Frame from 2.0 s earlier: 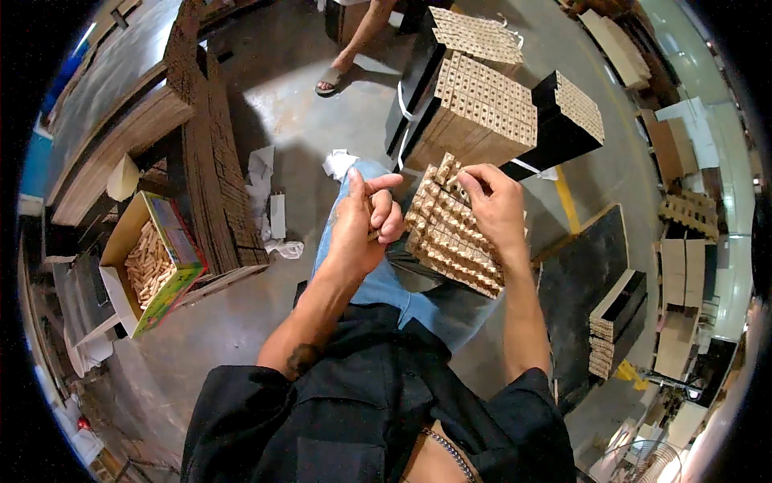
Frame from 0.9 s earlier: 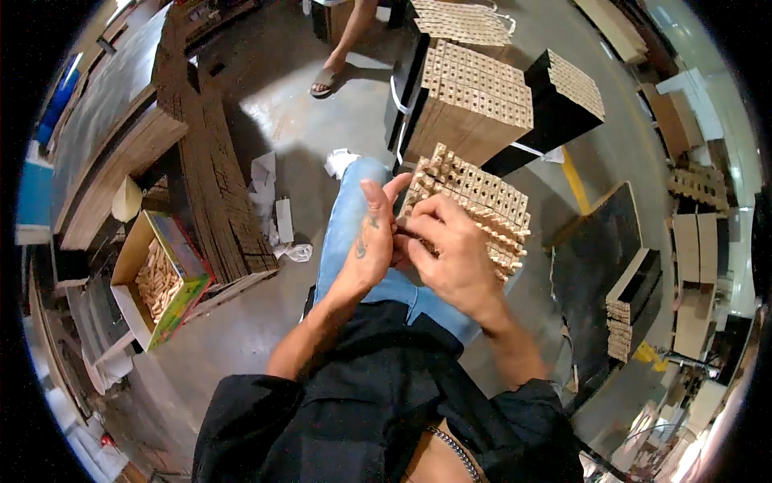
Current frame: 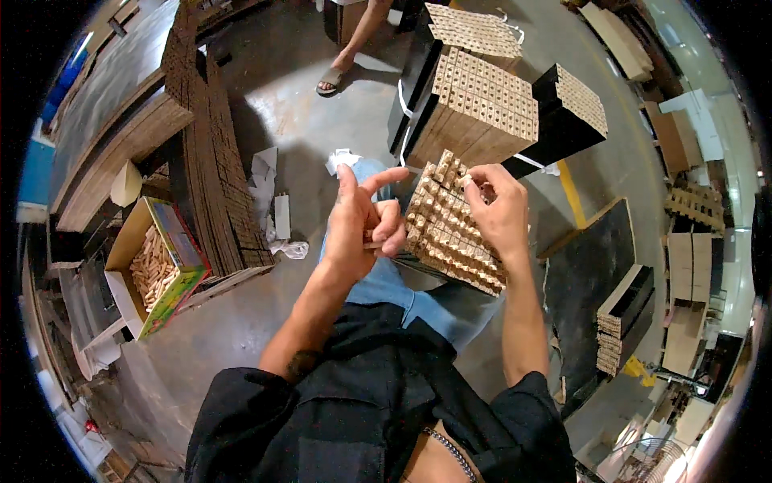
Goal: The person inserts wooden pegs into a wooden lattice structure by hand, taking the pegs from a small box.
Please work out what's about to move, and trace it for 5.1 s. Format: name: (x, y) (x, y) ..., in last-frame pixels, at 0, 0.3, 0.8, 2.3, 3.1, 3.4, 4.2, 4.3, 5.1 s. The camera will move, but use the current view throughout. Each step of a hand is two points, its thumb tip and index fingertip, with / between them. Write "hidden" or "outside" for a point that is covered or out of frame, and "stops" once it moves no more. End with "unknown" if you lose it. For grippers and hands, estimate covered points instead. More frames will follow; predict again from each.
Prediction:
handful of wooden pegs: (372, 239) (367, 221) hidden (373, 224) (381, 210) (370, 206) hidden hidden hidden
left hand: (339, 164)/(408, 174) (339, 163)/(398, 162) (374, 176)/(423, 188) (379, 201)/(383, 175) (406, 187)/(386, 159) (381, 195)/(383, 185) (424, 229)/(444, 177) (434, 238)/(446, 179) (379, 217)/(375, 190)
right hand: (470, 181)/(472, 175) (464, 183)/(469, 180) (405, 237)/(405, 219) (458, 168)/(472, 169) (420, 233)/(423, 221) (473, 180)/(476, 176) (438, 228)/(442, 220) (449, 230)/(450, 220) (479, 165)/(483, 164)

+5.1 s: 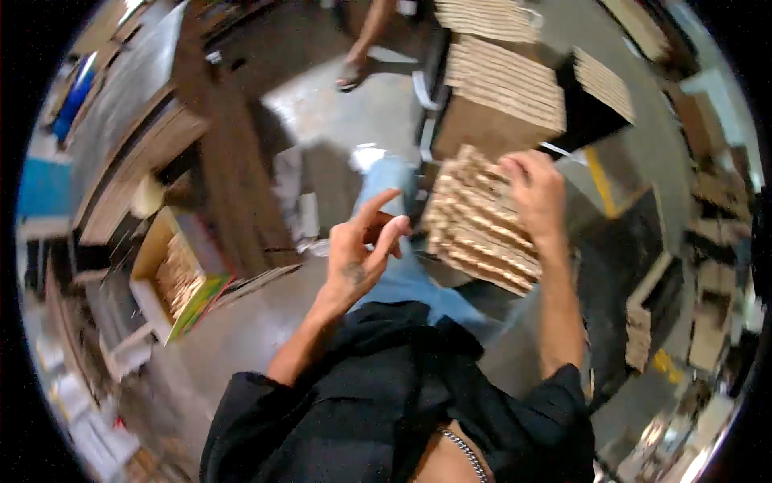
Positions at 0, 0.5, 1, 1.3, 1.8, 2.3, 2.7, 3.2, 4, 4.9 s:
handful of wooden pegs: hidden hidden hidden hidden (406, 274) (482, 259) (449, 253) (465, 244) (465, 239) (450, 238)
left hand: (401, 222)/(397, 193) (177, 241)/(168, 229) (262, 190)/(252, 165) (352, 190)/(352, 166) (386, 285)/(392, 271) (490, 271)/(471, 277) (459, 261)/(454, 274) (476, 253)/(456, 271) (480, 244)/(476, 248) (492, 273)/(492, 199)
right hand: (506, 163)/(510, 162) (507, 172)/(511, 170) (548, 227)/(553, 219) (536, 239)/(540, 233) (435, 298)/(440, 272) (532, 208)/(533, 202) (508, 185)/(512, 181) (499, 187)/(504, 184) (518, 171)/(523, 172) (485, 250)/(482, 242)

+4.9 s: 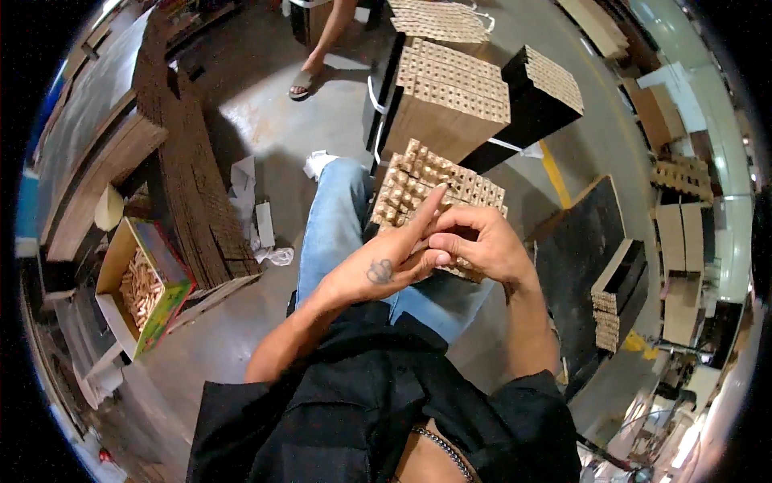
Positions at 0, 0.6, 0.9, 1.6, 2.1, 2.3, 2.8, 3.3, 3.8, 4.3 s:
handful of wooden pegs: (402, 226) (391, 226) (402, 225) hidden hidden hidden hidden hidden (407, 245) (417, 246)
left hand: (446, 256)/(441, 186) (396, 194)/(410, 181) (401, 178)/(417, 172) (412, 190)/(422, 186) (413, 179)/(423, 176) (420, 186)/(427, 175) (427, 188)/(434, 185) (386, 172)/(415, 181) (408, 176)/(432, 192) (420, 191)/(441, 206)
right hand: (437, 235)/(434, 228) (459, 173)/(472, 172) (452, 173)/(463, 170) (467, 180)/(472, 179) (457, 192)/(461, 181) (421, 246)/(426, 225) (481, 193)/(481, 192) (470, 178)/(476, 176) (426, 262)/(420, 240) (444, 251)/(444, 237)

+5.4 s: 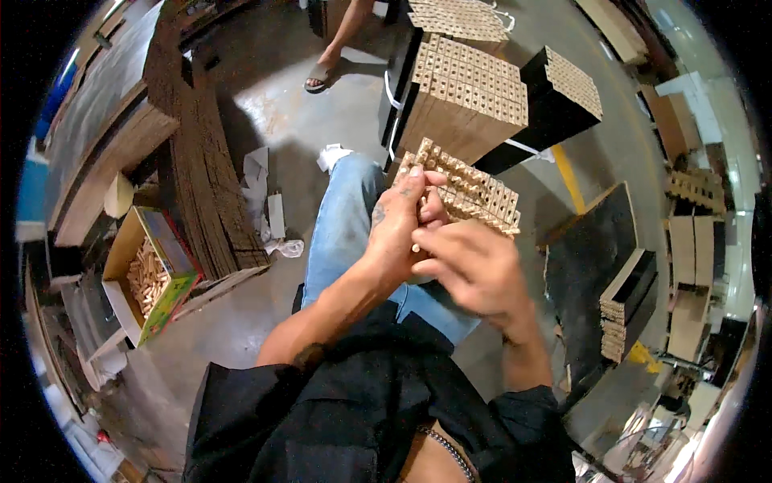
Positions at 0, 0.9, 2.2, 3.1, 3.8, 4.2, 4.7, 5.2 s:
handful of wooden pegs: (417, 237) (396, 215) hidden hidden hidden hidden hidden hidden
left hand: (414, 168)/(438, 181) (387, 169)/(418, 178) (405, 180)/(429, 191) (451, 210)/(451, 203) (426, 194)/(443, 178) (419, 186)/(443, 176) (422, 217)/(428, 181) (143, 218)/(156, 207)
right hand: (429, 254)/(429, 227) (489, 176)/(491, 172) (486, 186)/(494, 187) (489, 221)/(492, 218) (496, 184)/(501, 182) (493, 185)/(497, 189) (430, 271)/(431, 253) (505, 204)/(507, 204)

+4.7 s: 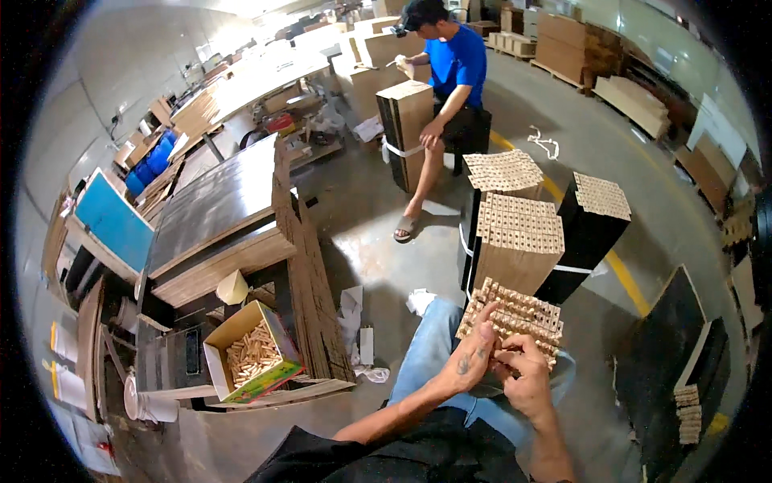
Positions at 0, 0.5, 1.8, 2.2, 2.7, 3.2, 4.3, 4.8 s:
handful of wooden pegs: hidden hidden (229, 331) (486, 365) (479, 345) (472, 324) (484, 337) (475, 331)
small wooden peg: hidden hidden hidden hidden hidden hidden (485, 349) (545, 311)
left hand: (487, 324)/(494, 304) (277, 303)/(287, 300) (237, 320)/(239, 318) (476, 375)/(479, 366) (493, 318)/(495, 338) (467, 287)/(485, 307) (473, 282)/(493, 291) (465, 287)/(485, 295)
right hand: (495, 368)/(496, 353) (552, 314)/(554, 314) (575, 343)/(573, 340) (480, 384)/(486, 368) (554, 301)/(556, 299) (548, 300)/(551, 302) (518, 336)/(519, 318) (553, 306)/(553, 304)

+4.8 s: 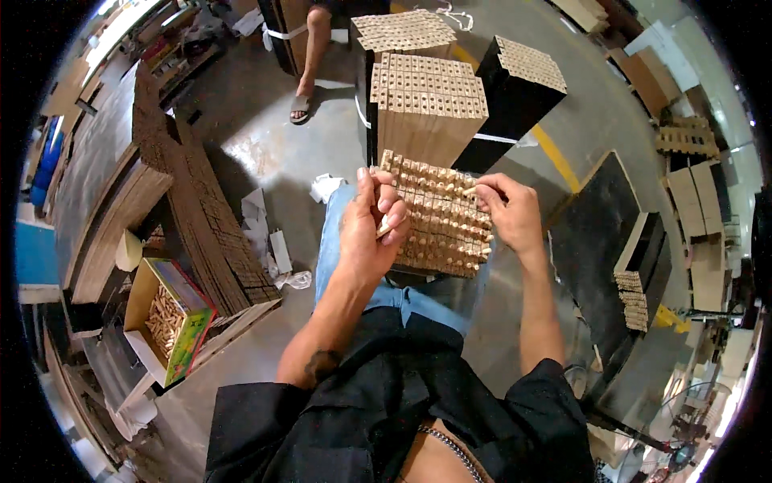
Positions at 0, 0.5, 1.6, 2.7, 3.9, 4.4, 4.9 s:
handful of wooden pegs: (381, 227) (395, 237) (375, 257) (419, 285) (384, 264) (390, 269) (397, 275)
left hand: (358, 171)/(387, 178) (394, 184)/(423, 187) (365, 196)/(398, 221) (395, 235)/(436, 244) (350, 205)/(405, 211) (410, 225)/(433, 204) (361, 212)/(411, 204)
right hand: (481, 185)/(479, 182) (463, 194)/(472, 186) (487, 174)/(491, 173) (427, 313)/(417, 300) (475, 193)/(480, 193) (417, 291)/(419, 277) (490, 177)/(494, 170)

